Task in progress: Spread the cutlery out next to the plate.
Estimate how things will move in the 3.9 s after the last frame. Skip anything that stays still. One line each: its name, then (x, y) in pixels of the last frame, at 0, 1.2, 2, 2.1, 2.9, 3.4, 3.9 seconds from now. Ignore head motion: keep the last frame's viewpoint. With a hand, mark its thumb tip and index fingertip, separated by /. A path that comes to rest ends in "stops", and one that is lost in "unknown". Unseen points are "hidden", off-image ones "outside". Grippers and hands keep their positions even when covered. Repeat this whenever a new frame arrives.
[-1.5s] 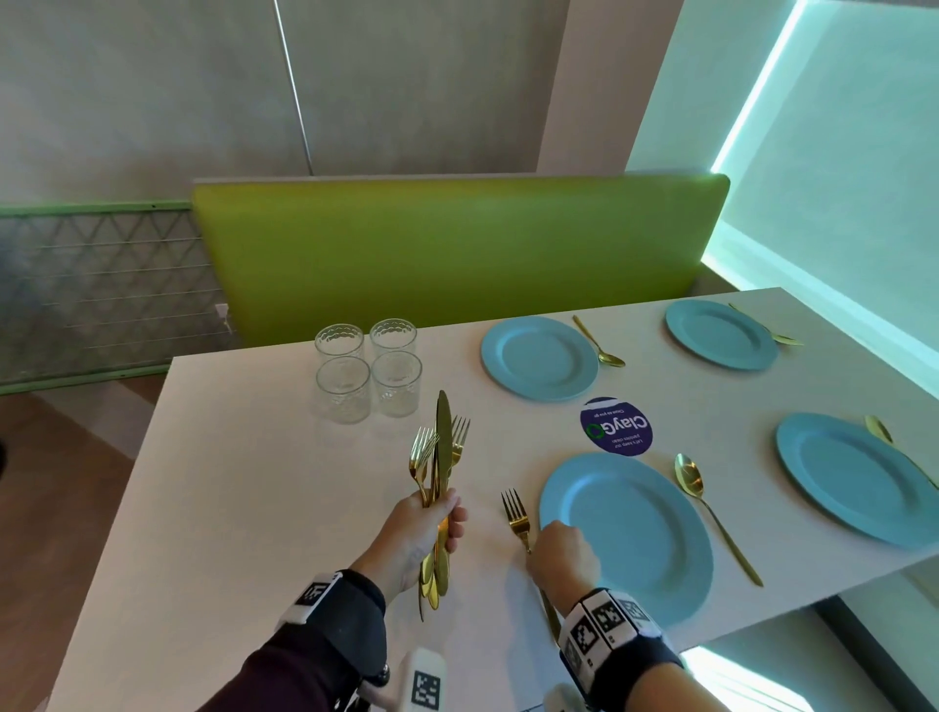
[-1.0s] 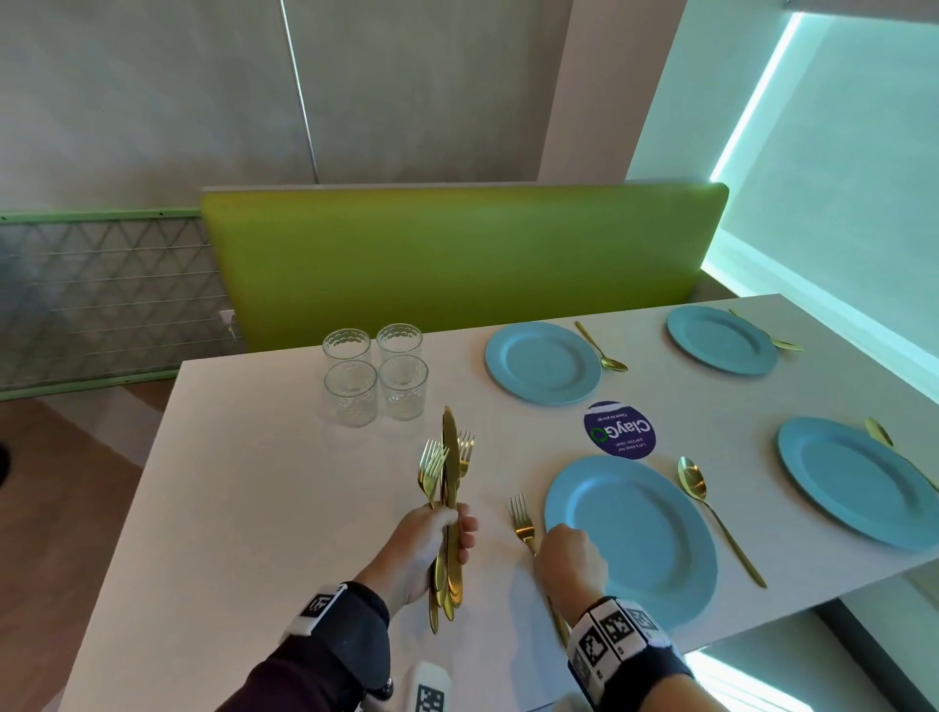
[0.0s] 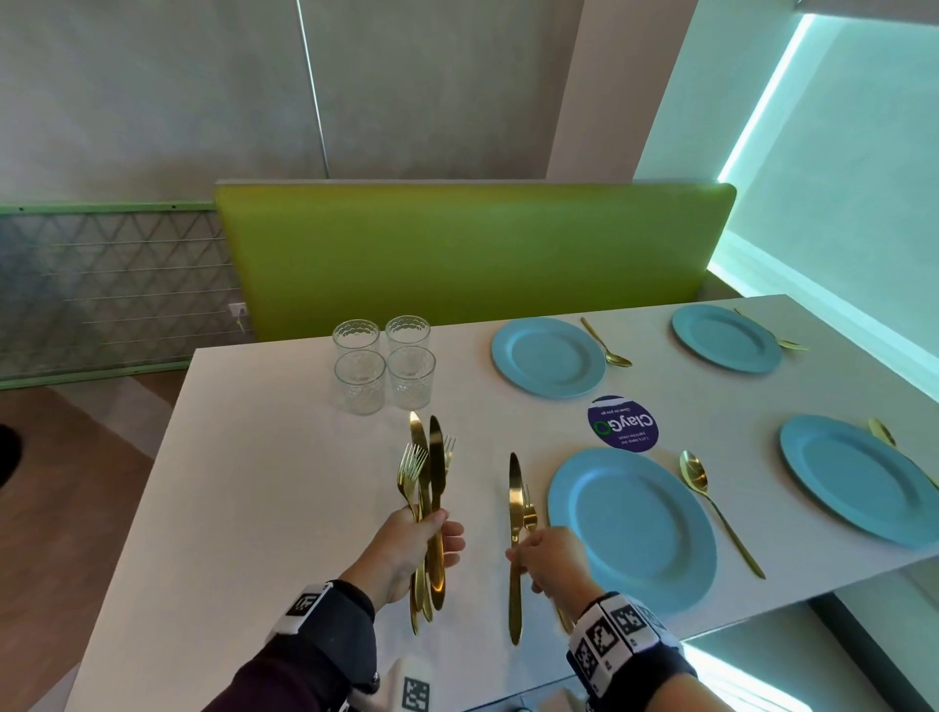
bunch of gold cutlery: (427, 517) (447, 516) (452, 446) (443, 426) (410, 327) (412, 324) (417, 323)
gold knife: (515, 546) (522, 565) (522, 565) (522, 565) hidden hidden hidden
gold knife: hidden hidden (505, 426) (508, 425) (471, 360) (470, 366) (463, 356)
left hand: (442, 511)/(454, 521) (458, 507)/(473, 517) (466, 439)/(483, 454) (456, 415)/(469, 426) (419, 328)/(431, 332) stops
right hand: (511, 547)/(513, 561) (479, 497)/(481, 495) (501, 466)/(499, 461) (512, 454)/(514, 447) (463, 353)/(476, 358) (464, 361)/(477, 363) (439, 308)/(438, 307)

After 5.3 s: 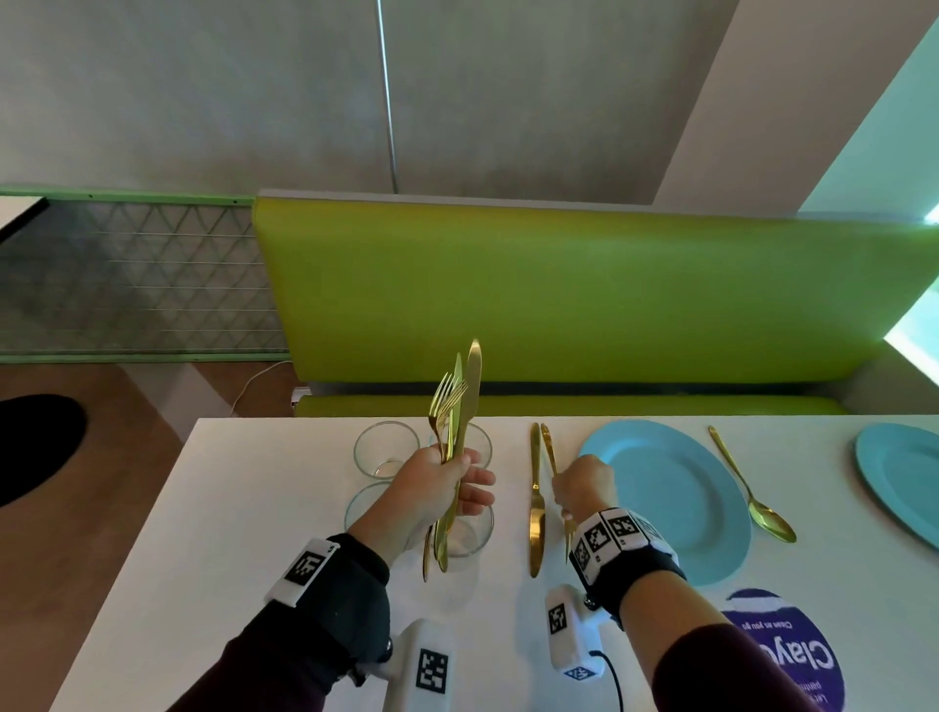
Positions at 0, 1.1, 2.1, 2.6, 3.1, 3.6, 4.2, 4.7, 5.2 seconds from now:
bunch of gold cutlery: (452, 455) (435, 452) (441, 453) (467, 479) (554, 599) (666, 641) (821, 482) (773, 450) (761, 459)
gold knife: hidden hidden hidden hidden hidden hidden (936, 511) (865, 503) (823, 480)
left hand: (463, 451)/(482, 457) (449, 450)/(468, 457) (455, 449)/(475, 456) (488, 473)/(513, 482) (576, 609)/(601, 649) (675, 646)/outside (838, 487)/(873, 529) (777, 459)/(798, 470) (762, 462)/(779, 474)
right hand: (564, 482)/(562, 494) (540, 463)/(544, 467) (532, 410)/(538, 438) (456, 558)/(459, 580) (526, 666)/(527, 686) (736, 674)/(718, 641) outside (844, 479)/(869, 493) (821, 476)/(829, 483)

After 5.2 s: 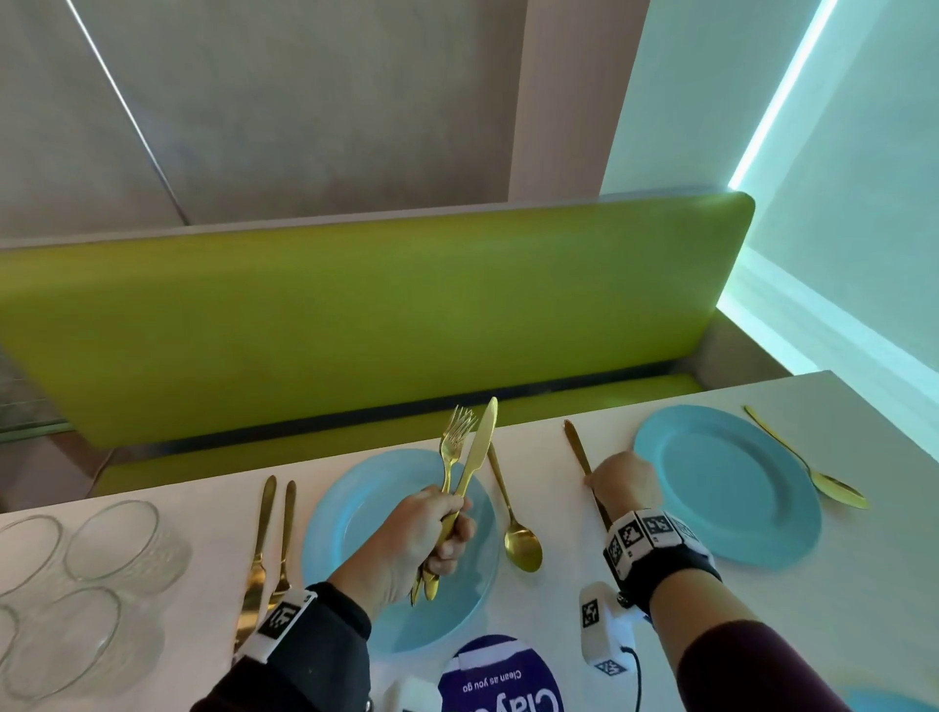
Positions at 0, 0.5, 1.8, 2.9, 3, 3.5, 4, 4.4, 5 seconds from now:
bunch of gold cutlery: (453, 492) (459, 497) (491, 495) (510, 496) (515, 524) hidden hidden hidden hidden
left hand: (456, 494)/(469, 507) (465, 498)/(476, 510) (487, 515)/(495, 523) (494, 515)/(523, 525) (497, 543)/(530, 550) outside outside outside outside
right hand: (592, 480)/(604, 485) (589, 442)/(584, 455) (621, 481)/(637, 478) (565, 461)/(578, 486) (551, 506)/(563, 533) outside outside outside outside

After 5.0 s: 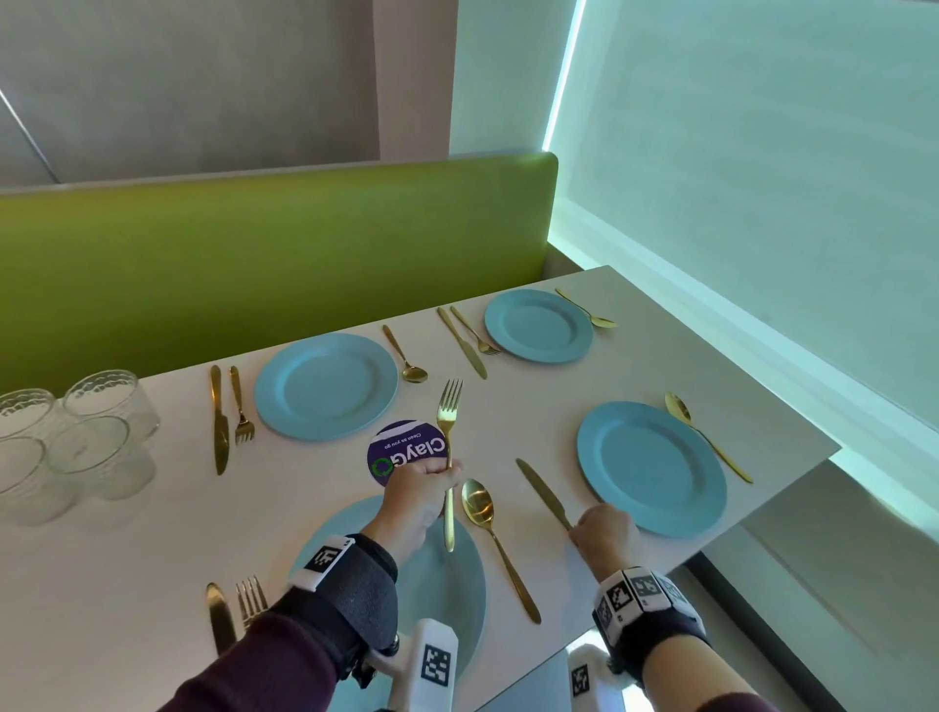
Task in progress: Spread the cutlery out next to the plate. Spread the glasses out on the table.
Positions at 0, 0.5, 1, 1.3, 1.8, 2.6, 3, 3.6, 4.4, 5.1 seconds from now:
gold fork: (448, 462) (468, 455) (569, 488) (582, 508) stops
clear drinking glass: (100, 457) (100, 457) (100, 457) (100, 457) (100, 457) (100, 457) (100, 457) (111, 453) (186, 479) (235, 520)
clear drinking glass: (25, 479) (25, 479) (25, 479) (25, 479) (25, 479) (25, 479) (25, 479) (53, 478) (46, 495) (101, 502)
left hand: (457, 468)/(462, 464) (481, 455)/(484, 453) (481, 465)/(483, 465) (479, 470)/(484, 468) (481, 472)/(487, 470) (375, 434)/(382, 436) (51, 464)/(50, 461) (46, 517)/(15, 482) (45, 532)/(21, 494) (102, 547)/(83, 497)
right hand: (580, 531)/(577, 534) (481, 476)/(475, 475) (587, 506)/(582, 516) (606, 525)/(597, 531) (614, 522)/(602, 528) (467, 428)/(479, 433) (194, 452)/(229, 422) (81, 503)/(156, 440) (157, 525)/(218, 465) (207, 569)/(282, 486)

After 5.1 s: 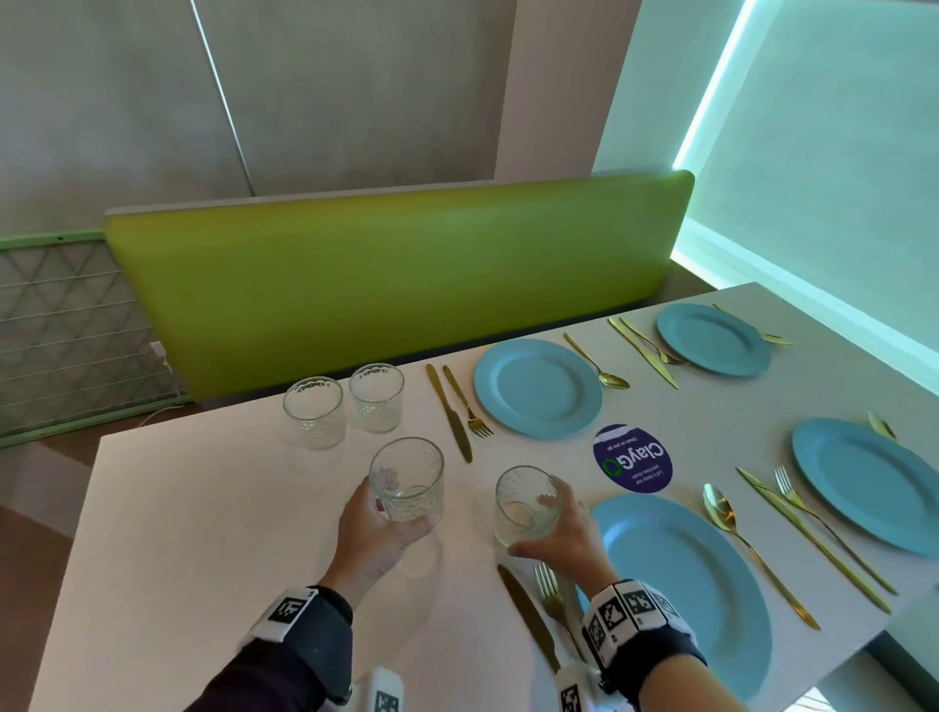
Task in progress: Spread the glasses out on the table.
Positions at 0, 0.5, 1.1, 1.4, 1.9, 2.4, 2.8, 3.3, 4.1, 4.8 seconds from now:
clear drinking glass: (406, 482) (526, 388) (718, 380) (762, 421) (761, 432) stops
clear drinking glass: (377, 396) (377, 396) (377, 396) (377, 396) (377, 396) (377, 396) (377, 396) (379, 393) (386, 373) (572, 367)
clear drinking glass: (315, 411) (315, 411) (315, 411) (315, 411) (315, 411) (315, 411) (315, 411) (316, 409) (316, 406) (418, 358)
left hand: (440, 521)/(399, 475) (578, 438)/(529, 390) (687, 395)/(653, 349) (666, 375)/(657, 367) (663, 371)/(663, 365) (608, 359)/(601, 350) (366, 406)/(365, 411) (343, 442)/(296, 417) (344, 429)/(306, 404) (458, 385)/(414, 356)
right hand: (508, 550)/(547, 478) (576, 437)/(593, 363) (704, 396)/(724, 369) (745, 429)/(775, 414) (740, 443)/(772, 428) (732, 397)/(827, 355) (476, 352)/(518, 310) (372, 431)/(416, 390) (366, 405)/(400, 371) (557, 402)/(571, 363)

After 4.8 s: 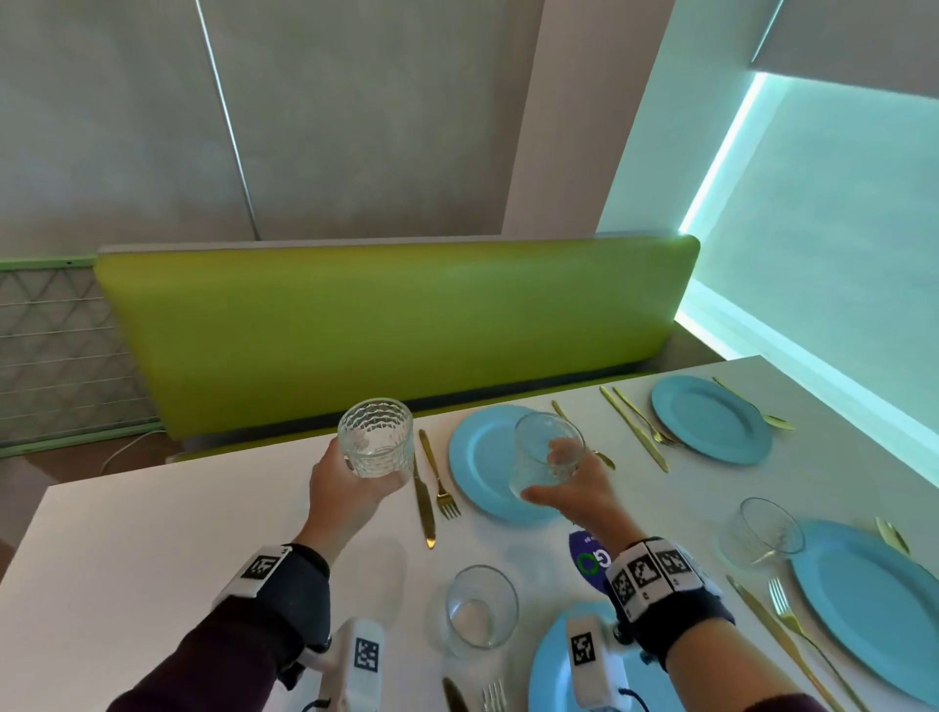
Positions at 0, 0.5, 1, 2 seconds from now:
clear drinking glass: (546, 457) (642, 500) (641, 501) (711, 489)
clear drinking glass: (377, 439) (467, 425) (497, 422) (824, 382)
left hand: (417, 473)/(374, 436) (503, 456)/(464, 417) (531, 453)/(494, 415) (744, 405)/(731, 380)
right hand: (526, 495)/(547, 449) (615, 524)/(645, 501) (619, 534)/(657, 510) (804, 393)/(823, 372)

